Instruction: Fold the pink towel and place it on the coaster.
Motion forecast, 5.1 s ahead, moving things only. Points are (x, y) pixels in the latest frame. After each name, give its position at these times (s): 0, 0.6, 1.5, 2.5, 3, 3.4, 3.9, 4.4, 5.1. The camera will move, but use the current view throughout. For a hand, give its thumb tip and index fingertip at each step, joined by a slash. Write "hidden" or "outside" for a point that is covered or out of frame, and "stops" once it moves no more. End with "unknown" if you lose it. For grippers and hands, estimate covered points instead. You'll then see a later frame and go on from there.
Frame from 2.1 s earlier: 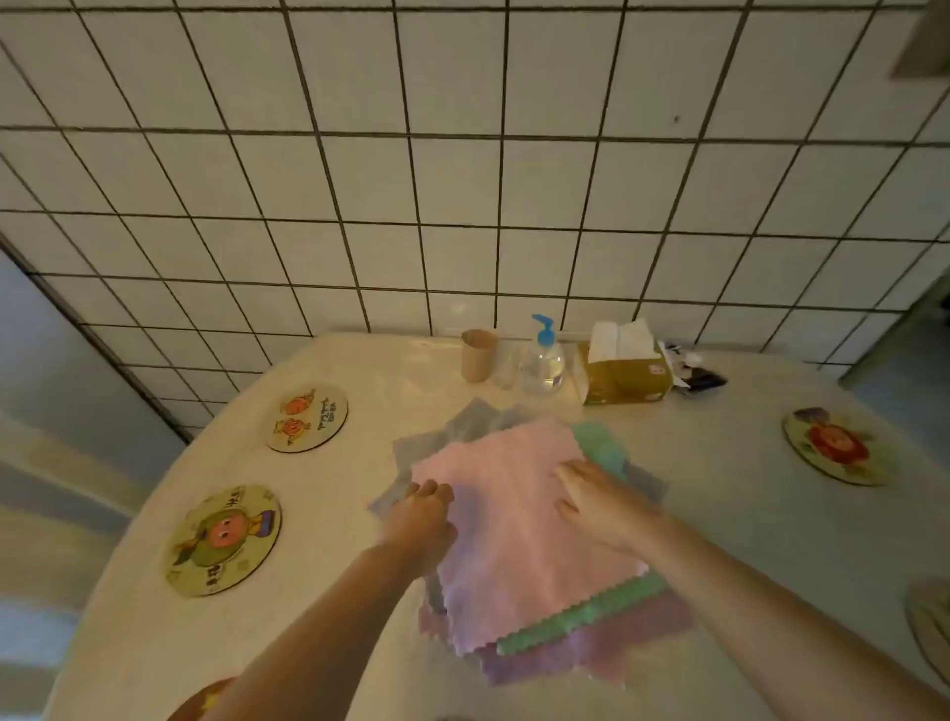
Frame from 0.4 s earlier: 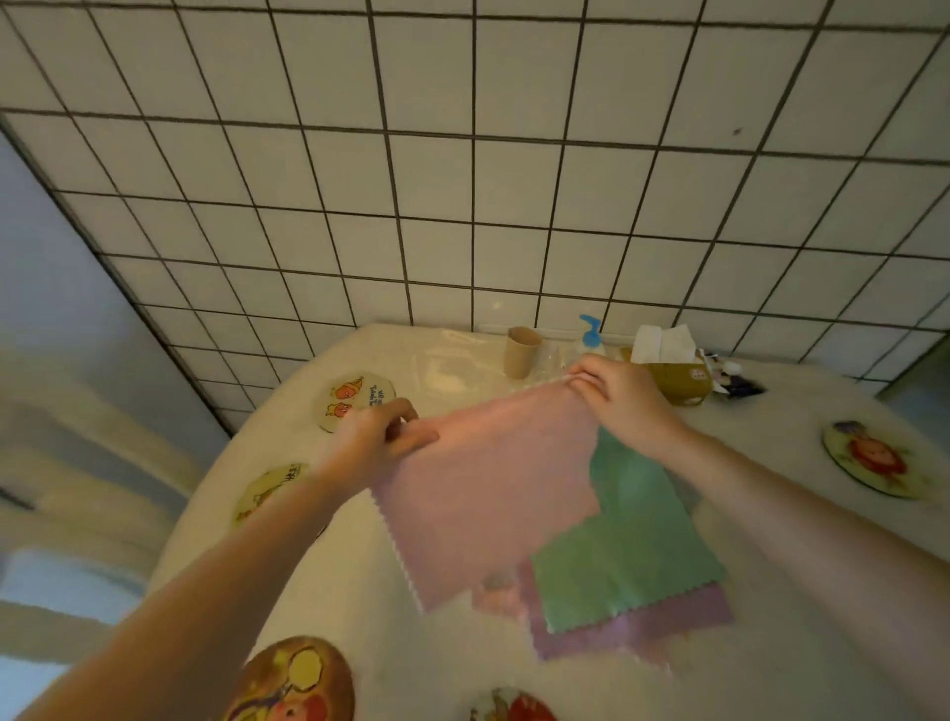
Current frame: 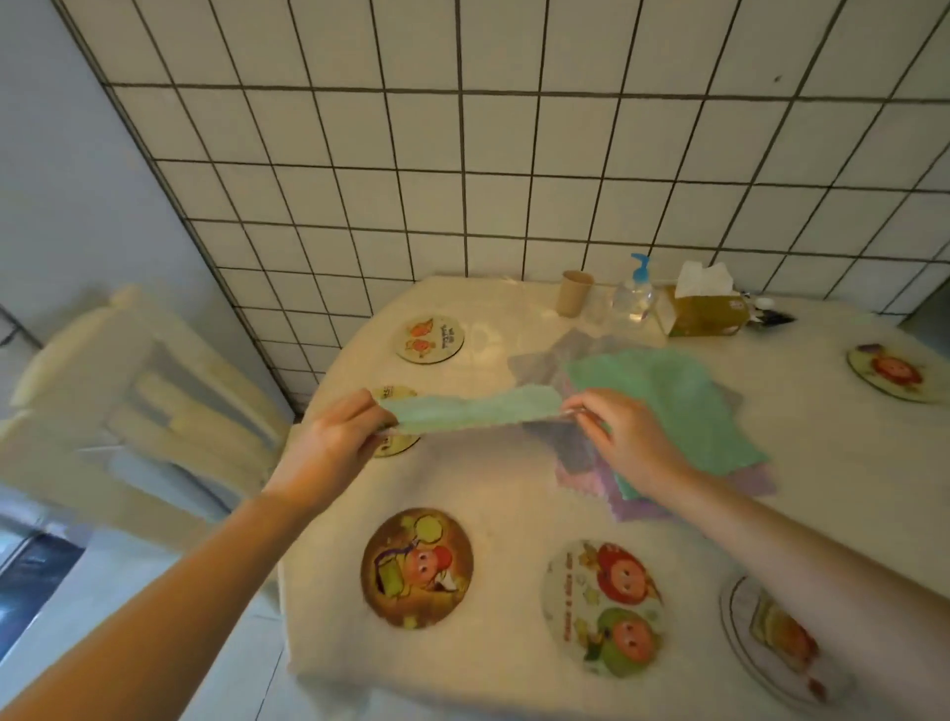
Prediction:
pink and green towel: (472, 409) (448, 579) (452, 543) (449, 537) (450, 541) (450, 539) (455, 551) (459, 609) (418, 560)
left hand: (389, 431)/(393, 419) (349, 658)/(364, 654) (369, 503)/(368, 510) (413, 565)/(421, 547) (396, 628)/(396, 576) (405, 604)/(390, 570) (508, 616)/(505, 587) (467, 670)/(482, 629) (381, 579)/(395, 589)
right hand: (576, 414)/(564, 412) (545, 626)/(542, 624) (529, 499)/(533, 500) (515, 562)/(501, 539) (569, 641)/(529, 597) (567, 625)/(531, 589) (533, 590)/(520, 597) (543, 592)/(493, 601) (445, 533)/(463, 536)

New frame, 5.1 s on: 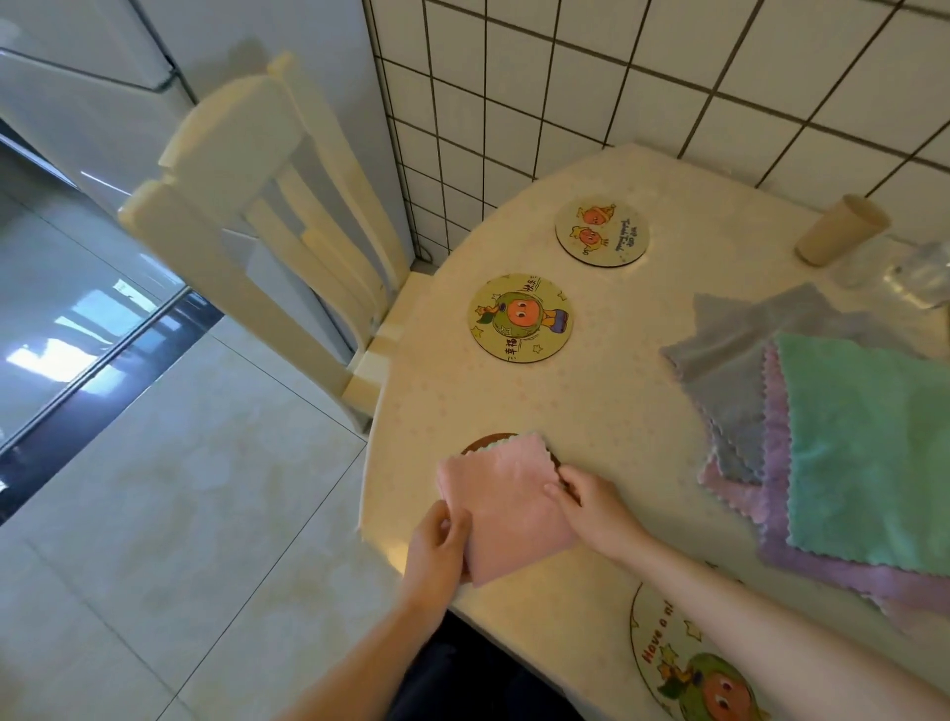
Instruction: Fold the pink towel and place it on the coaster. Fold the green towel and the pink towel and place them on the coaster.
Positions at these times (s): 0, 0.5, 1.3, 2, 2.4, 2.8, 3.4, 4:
pink and green towel: (508, 505) (509, 514) (512, 511) (513, 474) (577, 299) (611, 212) (604, 223) (604, 223)
left hand: (464, 510)/(474, 523) (466, 542)/(456, 554) (498, 566)/(479, 564) (492, 522)/(492, 503) (533, 316)/(532, 309) (571, 194)/(567, 188) (560, 193)/(554, 182) (716, 375)/(715, 364)
right hand: (546, 488)/(567, 505) (556, 492)/(569, 506) (537, 494)/(541, 490) (550, 456)/(539, 448) (616, 303)/(616, 292) (633, 229)/(646, 223) (637, 262)/(645, 261) (798, 415)/(806, 405)

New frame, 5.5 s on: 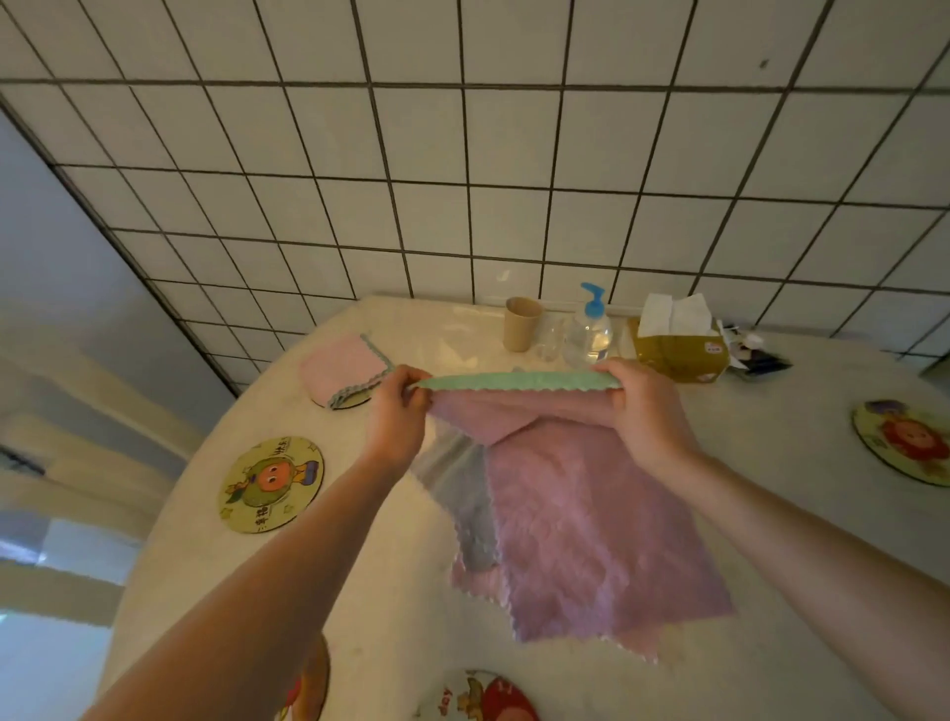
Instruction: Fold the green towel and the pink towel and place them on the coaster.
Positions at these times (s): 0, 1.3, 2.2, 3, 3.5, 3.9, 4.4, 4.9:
pink and green towel: (517, 395) (364, 647) (371, 650) (373, 628) (367, 623) (362, 622) (362, 712) outside
left hand: (418, 396)/(431, 390) (167, 674)/(160, 688) (227, 588)/(220, 609) outside/(283, 703) outside/(198, 705) outside/(280, 704) outside outside
right hand: (619, 390)/(596, 365) (410, 676)/(404, 679) (431, 596)/(441, 603) outside/(351, 713) outside/(374, 712) outside outside outside

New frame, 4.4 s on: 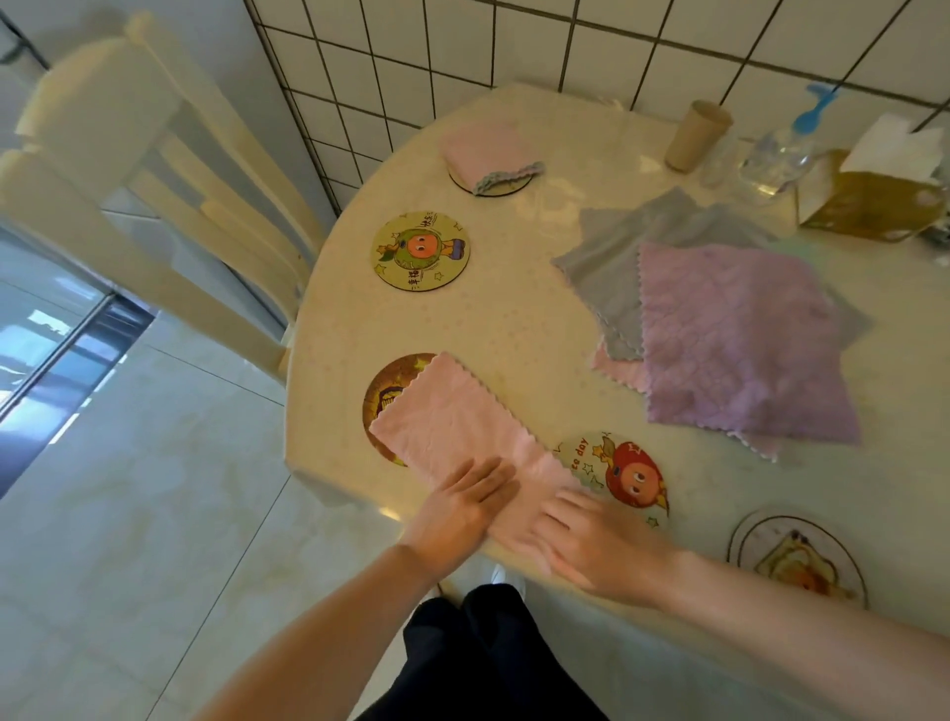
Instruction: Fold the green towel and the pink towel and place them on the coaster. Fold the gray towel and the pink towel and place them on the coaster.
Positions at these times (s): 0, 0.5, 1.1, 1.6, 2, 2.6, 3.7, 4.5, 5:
pink and green towel: (478, 453) (467, 478) (443, 432) (437, 427) (436, 429) (440, 418) (423, 243) stops
left hand: (492, 512)/(516, 485) (462, 532)/(477, 499) (407, 438)/(408, 440) (409, 433)/(394, 447) (425, 473)/(400, 470) (403, 429)/(400, 437) (398, 214)/(394, 206) (481, 269)/(481, 260) (685, 420)/(706, 392)
right hand: (552, 546)/(541, 539) (564, 492)/(503, 481) (470, 396)/(478, 405) (461, 383)/(476, 388) (455, 387)/(483, 376) (466, 402)/(473, 404) (434, 265)/(438, 263) (585, 328)/(587, 317) (794, 467)/(784, 427)

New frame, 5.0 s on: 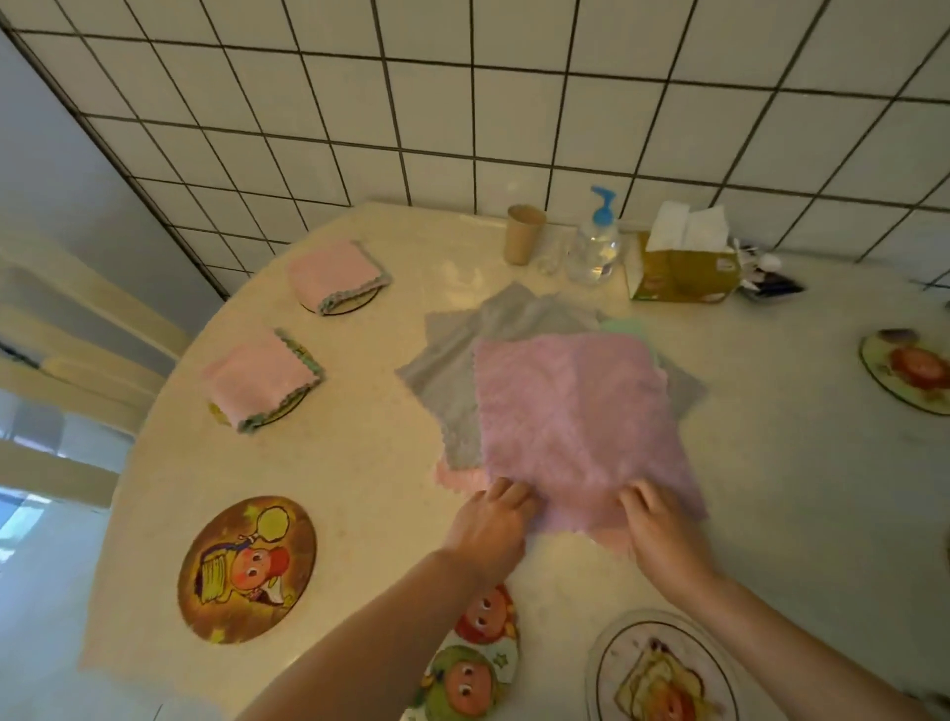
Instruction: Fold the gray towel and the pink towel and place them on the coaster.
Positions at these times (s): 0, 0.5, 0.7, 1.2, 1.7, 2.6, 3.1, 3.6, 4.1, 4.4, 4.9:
purple-pink and gray towel: (582, 428) (575, 415) (573, 406) (546, 358) (374, 444) (368, 566) (377, 557) (375, 553) (380, 550) (379, 538) (372, 536)
left hand: (519, 531)/(542, 493) (558, 529)/(556, 481) (529, 494)/(542, 464) (447, 366)/(466, 357) (231, 506)/(247, 481) (238, 563)/(202, 589) (269, 511)/(267, 517) (266, 500)/(256, 512) (272, 500)/(260, 511) (248, 498)/(245, 482) (293, 664)/(314, 598)
right hand: (643, 560)/(626, 517) (645, 514)/(639, 501) (624, 476)/(634, 464) (668, 350)/(644, 338) (480, 494)/(461, 467) (462, 567)/(459, 553) (463, 515)/(470, 515) (462, 503)/(455, 497) (454, 513)/(459, 497) (474, 508)/(482, 487) (487, 698)/(425, 608)

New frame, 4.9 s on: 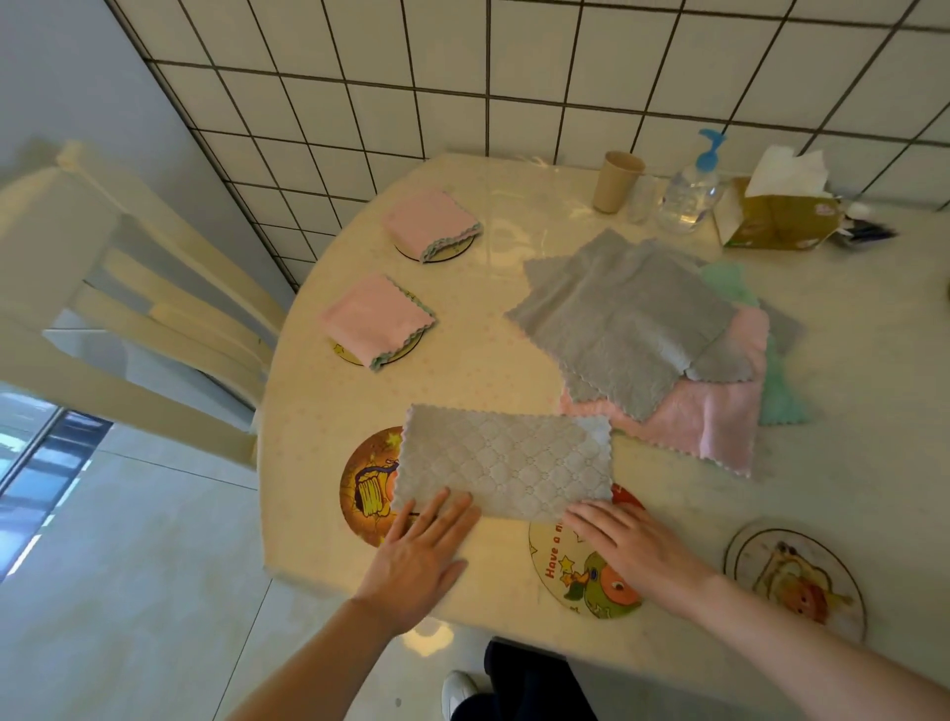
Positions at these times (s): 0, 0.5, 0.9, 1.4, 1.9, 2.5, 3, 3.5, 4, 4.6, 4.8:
purple-pink and gray towel: (505, 462) (504, 466) (505, 522) (501, 577) (477, 516) (476, 514) (485, 505) (414, 477) (374, 476) (414, 464) (414, 464)
left hand: (463, 565)/(469, 512) (443, 532)/(427, 518) (543, 576)/(550, 524) (481, 630)/(492, 608) (437, 521)/(452, 528) (435, 536)/(421, 550) (459, 527)/(450, 534) (399, 507)/(378, 490) (364, 514)/(350, 513) (436, 424)/(440, 391) (535, 416)/(548, 387)
right hand: (639, 592)/(575, 519) (620, 540)/(581, 505) (571, 609)/(564, 610) (607, 592)/(531, 576) (522, 495)/(522, 510) (526, 487)/(536, 495) (497, 479)/(519, 467) (452, 449)/(457, 435) (428, 440)/(441, 423) (571, 417)/(572, 408) (642, 441)/(653, 416)

